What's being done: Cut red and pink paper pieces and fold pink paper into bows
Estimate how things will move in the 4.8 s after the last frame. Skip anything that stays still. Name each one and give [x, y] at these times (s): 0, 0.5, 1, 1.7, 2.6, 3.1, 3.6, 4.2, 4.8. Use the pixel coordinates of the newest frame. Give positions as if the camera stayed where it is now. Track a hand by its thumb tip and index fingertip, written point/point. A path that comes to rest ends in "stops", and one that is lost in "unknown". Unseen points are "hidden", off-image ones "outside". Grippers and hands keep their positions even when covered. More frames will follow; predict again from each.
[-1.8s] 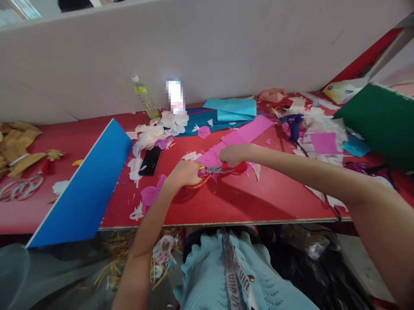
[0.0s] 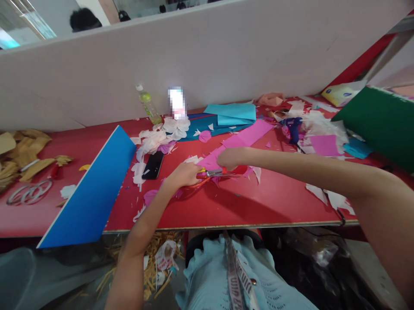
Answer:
scissors with yellow and red handles: [207, 174] [206, 176] [206, 176] [200, 170] [189, 162] stops
red petal-shaped paper piece: [235, 171] [234, 172] [234, 172] [231, 172] [223, 172] [220, 173] [214, 168] [213, 172] [214, 172]
left hand: [204, 177]/[202, 174] [201, 179]/[200, 176] [200, 180]/[204, 172] [208, 168]/[211, 167] [210, 165]/[213, 164] [213, 168]/[211, 171] [209, 165]/[207, 167] [206, 162]/[206, 164] [205, 162]/[207, 164]
right hand: [230, 168]/[228, 169] [229, 172]/[227, 172] [229, 170]/[228, 173] [227, 163]/[231, 167] [222, 165]/[226, 169] [221, 165]/[223, 169] [220, 166]/[219, 171] [218, 169]/[222, 173] [218, 169]/[222, 173]

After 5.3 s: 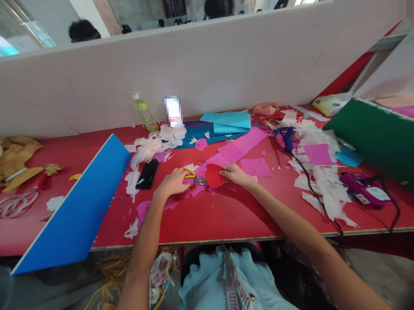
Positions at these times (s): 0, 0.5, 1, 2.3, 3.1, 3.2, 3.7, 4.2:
scissors with yellow and red handles: [193, 180] [191, 178] [190, 169] [194, 173] [194, 175] [194, 175] [194, 176] [187, 170]
red petal-shaped paper piece: [215, 176] [227, 157] [217, 171] [217, 176] stops
left hand: [190, 183]/[192, 176] [188, 184]/[184, 177] [187, 176]/[188, 168] [190, 179]/[192, 173] [191, 177]/[193, 174] [190, 177]/[193, 174] [191, 178]/[191, 178] [185, 174]/[182, 170]
right hand: [219, 173]/[223, 177] [231, 158]/[232, 162] [222, 168]/[226, 174] [223, 170]/[231, 174] stops

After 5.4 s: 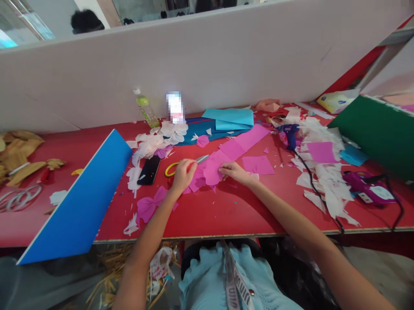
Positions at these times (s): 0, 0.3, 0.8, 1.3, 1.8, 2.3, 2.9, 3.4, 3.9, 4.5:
pink bow-shaped paper cutout: [212, 174] [211, 174] [192, 165] [192, 166] [202, 177] [202, 176] [199, 178] [220, 179] [223, 183] [222, 187]
left hand: [195, 165]/[196, 163] [204, 171]/[202, 175] [187, 162]/[183, 169] [188, 163]/[184, 170] [202, 175]/[204, 174] [200, 174]/[203, 173] [199, 173]/[201, 171] [217, 189]/[220, 183] [218, 188]/[223, 185] [217, 189]/[223, 185]
right hand: [218, 171]/[222, 175] [218, 170]/[219, 174] [211, 184]/[204, 189] [228, 160]/[222, 161] [224, 176]/[218, 181] [227, 170]/[218, 169] [235, 154]/[233, 154] [232, 157]/[230, 157] [229, 160]/[226, 161] [225, 172]/[222, 173]

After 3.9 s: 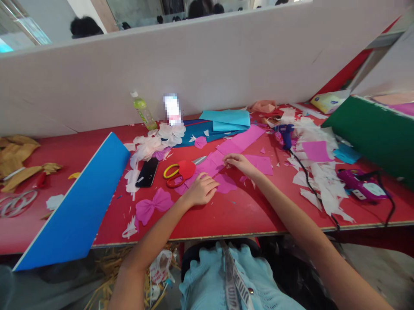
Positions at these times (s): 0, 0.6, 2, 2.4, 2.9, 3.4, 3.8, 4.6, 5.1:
pink bow-shaped paper cutout: [221, 183] [220, 188] [209, 174] [209, 175] [215, 181] [216, 185] stops
left hand: [216, 189]/[221, 186] [215, 190]/[221, 186] [205, 174]/[204, 167] [208, 176]/[207, 166] [207, 179]/[210, 178] [210, 181]/[210, 181] stops
right hand: [227, 161]/[224, 161] [223, 172]/[220, 173] [218, 176]/[222, 179] [216, 177]/[215, 175] [226, 173]/[221, 172] [219, 178]/[215, 180] stops

